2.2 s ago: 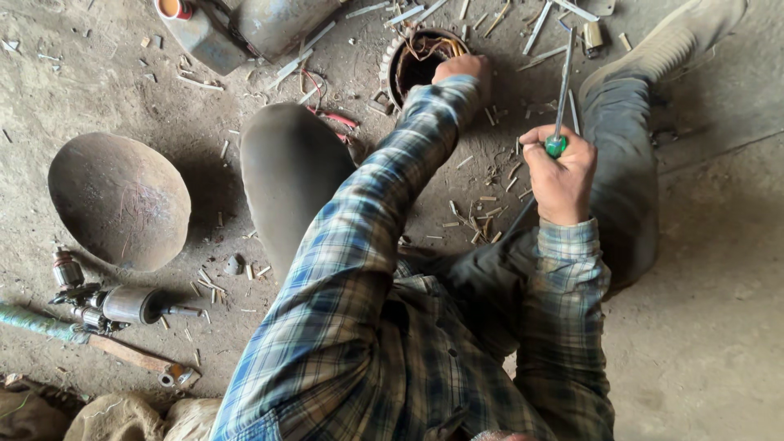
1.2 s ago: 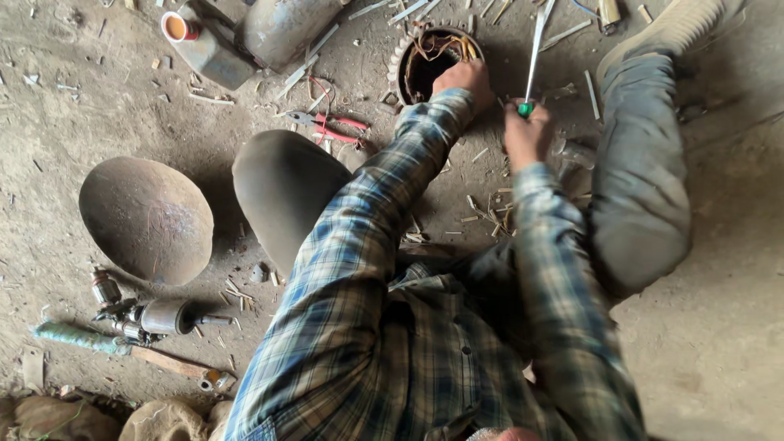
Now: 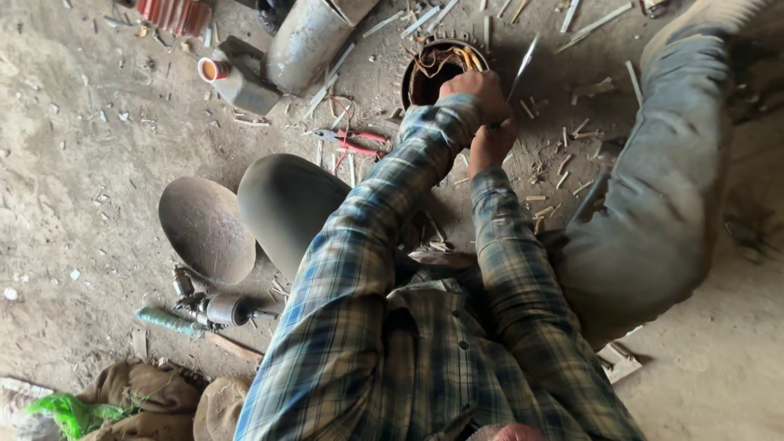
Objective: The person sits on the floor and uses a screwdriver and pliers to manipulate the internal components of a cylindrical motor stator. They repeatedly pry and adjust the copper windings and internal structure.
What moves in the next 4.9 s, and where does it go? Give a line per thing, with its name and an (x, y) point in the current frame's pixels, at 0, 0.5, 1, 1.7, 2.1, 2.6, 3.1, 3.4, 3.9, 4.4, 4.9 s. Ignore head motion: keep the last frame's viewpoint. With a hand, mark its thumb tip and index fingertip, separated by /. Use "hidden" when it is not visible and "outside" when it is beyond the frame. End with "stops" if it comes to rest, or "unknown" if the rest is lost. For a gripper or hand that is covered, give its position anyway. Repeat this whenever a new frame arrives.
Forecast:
cylindrical motor stator with copper windings: (445, 77) (464, 87) (458, 81) (470, 85) (474, 86) (478, 97) (479, 89) (468, 90) (462, 98) (473, 80) (473, 80)
green-handled screwdriver: (510, 96) (507, 106) (520, 102) (511, 109) (506, 113) (505, 113) (497, 117) (497, 114) (508, 112) hidden hidden
bundle of copper wire: hidden hidden hidden hidden hidden hidden hidden hidden (455, 110) (547, 88) hidden
left hand: (500, 115)/(486, 100) (491, 113)/(489, 107) (504, 101)/(493, 94) (498, 114)/(479, 121) (491, 126)/(485, 123) (465, 98)/(457, 98) (491, 120)/(494, 123) (479, 111)/(467, 119) (428, 84)/(438, 80) (545, 126)/(550, 112) (595, 157)/(600, 151)
right hand: (482, 121)/(489, 104) (486, 116)/(489, 108) (490, 130)/(506, 108) (485, 116)/(493, 106) (484, 134)/(492, 116) (482, 121)/(489, 115) (478, 125)/(489, 117) (475, 124)/(480, 120) (486, 117)/(497, 109) (536, 149)/(551, 139) (611, 197)/(628, 202)

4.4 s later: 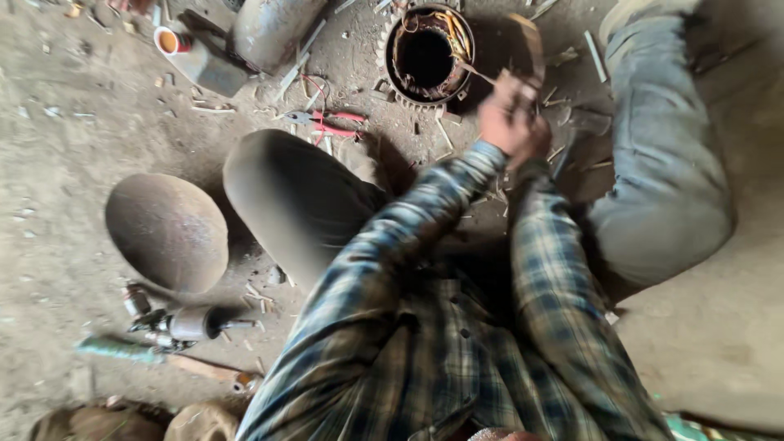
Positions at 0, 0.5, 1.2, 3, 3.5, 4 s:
cylindrical motor stator with copper windings: (428, 55) (428, 55) (428, 55) (428, 55) (469, 55) (449, 67)
dark-handled hammer: (581, 130) (581, 130) (601, 71) (644, 79) (653, 106) (653, 106)
left hand: (523, 95)/(526, 80) (571, 121)/(575, 115) (546, 122)/(567, 104) (504, 4)/outside (454, 36)/(442, 31) (434, 78)/(394, 72)
right hand: (509, 120)/(523, 108) (584, 159)/(599, 162) (626, 101)/(615, 103) (625, 110)/(647, 97) (526, 110)/(552, 91) (548, 117)/(566, 106)

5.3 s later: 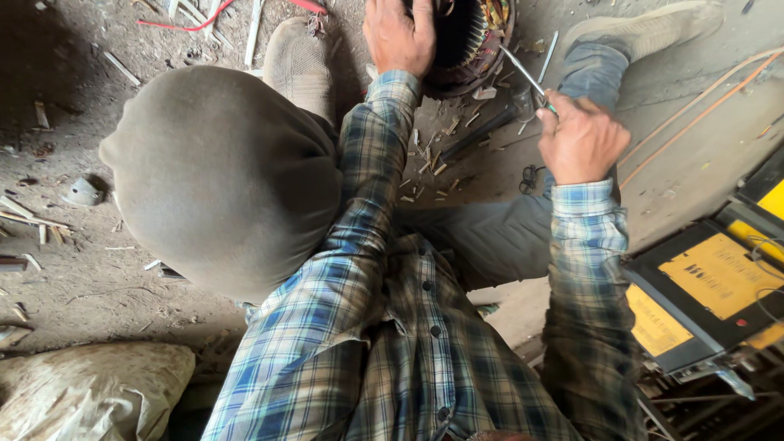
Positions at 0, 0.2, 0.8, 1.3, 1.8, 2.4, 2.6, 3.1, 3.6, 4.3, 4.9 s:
cylindrical motor stator with copper windings: (463, 43) (459, 40) (463, 40) (464, 59) (472, 68) (424, 34) (442, 57) (443, 66) (445, 61) (448, 55) (452, 53)
green-handled screwdriver: (537, 88) (537, 74) (515, 84) (506, 108) (502, 127) (545, 173) (537, 193) (521, 178) (515, 155) (484, 132) (493, 129)
left hand: outside outside outside (422, 13)/(408, 6) (437, 20)/outside (485, 58)/(476, 50) (431, 85)/(448, 62) (440, 88)/(447, 69) (453, 86)/(456, 67) (451, 91)/(460, 71) (453, 86)/(455, 74)
right hand: (543, 113)/(551, 95) (548, 104)/(552, 84) (515, 112)/(525, 95) (488, 122)/(489, 118) (478, 109)/(469, 108) (516, 144)/(517, 139) (508, 164)/(515, 155) (508, 151)/(512, 141) (504, 151)/(509, 141) (458, 135)/(466, 125) (460, 123)/(460, 125)

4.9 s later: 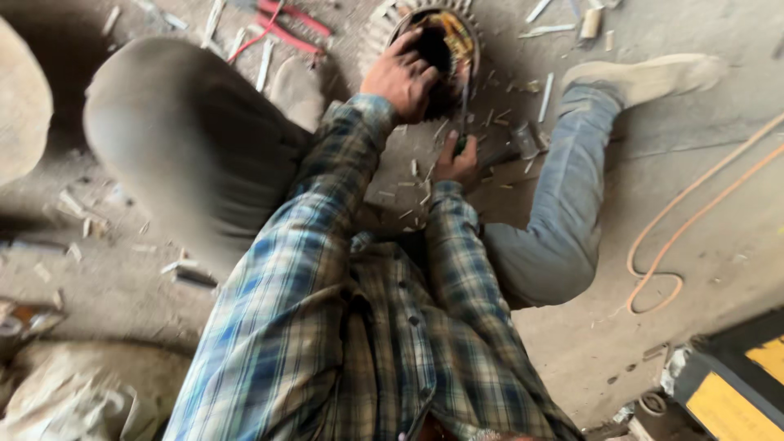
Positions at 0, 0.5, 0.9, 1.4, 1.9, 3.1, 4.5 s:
green-handled screwdriver: (463, 123) (458, 121) (462, 111) (460, 118) (459, 122) (478, 153) (452, 121)
left hand: (429, 86)/(431, 76) (427, 97)/(425, 90) (443, 100)/(467, 59) (465, 123)/(459, 89) (480, 101)/(459, 86) (365, 10)/(360, 16) (409, 21)/outside
right hand: (453, 132)/(458, 136) (447, 132)/(453, 128) (445, 129)/(449, 131) (442, 132)/(454, 131) (444, 129)/(446, 125) (474, 169)/(482, 160) (437, 136)/(436, 129)

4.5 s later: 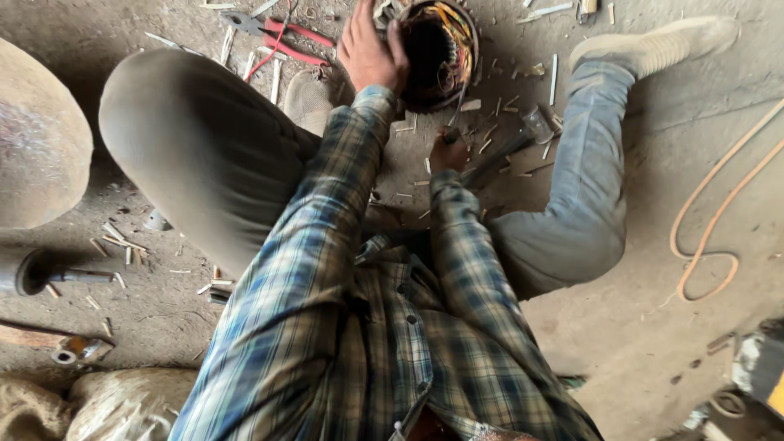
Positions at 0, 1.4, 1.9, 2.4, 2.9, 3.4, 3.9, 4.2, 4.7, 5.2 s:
green-handled screwdriver: (456, 116) (545, 150) (479, 130) (457, 129) (449, 105) (486, 97) (487, 99) (505, 82) (512, 73) outside
left hand: (395, 25)/outside (467, 35)/(470, 18) (410, 17)/outside (407, 14)/outside (406, 17)/outside (405, 27)/(389, 0) (410, 21)/outside (408, 22)/outside (405, 29)/(386, 9) (398, 35)/(376, 11)
right hand: (443, 133)/(441, 126) (536, 167)/(539, 160) (474, 148)/(477, 144) (450, 148)/(447, 146) (438, 112)/(432, 115) (483, 109)/(481, 111) (480, 114)/(491, 99) (509, 109)/(517, 94) (526, 100)/(521, 74) (551, 23)/(561, 7)

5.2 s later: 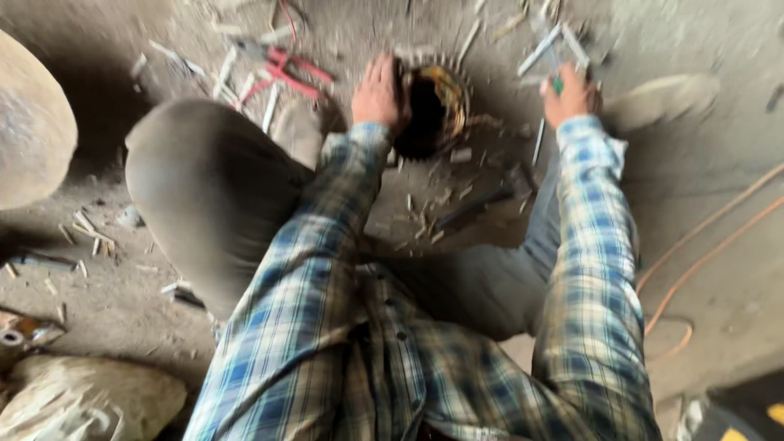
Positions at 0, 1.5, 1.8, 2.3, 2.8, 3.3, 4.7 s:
green-handled screwdriver: (555, 76) (486, 93) stops
dark-handled hammer: (507, 187) (507, 187) (507, 187) (507, 187) (507, 187) (507, 187) (527, 163)
left hand: (407, 79)/(389, 54) (415, 66)/(398, 42) (415, 66)/(402, 57) (416, 68)/(404, 66) (422, 67)/(410, 62) (394, 76)/(382, 63) (388, 67)/(379, 59)
right hand: (543, 94)/(552, 82) (577, 108)/(590, 94) (476, 116)/(483, 103) (445, 102)/(445, 103) (465, 144)/(482, 120) (475, 104)/(476, 88) (483, 180)/(490, 178)

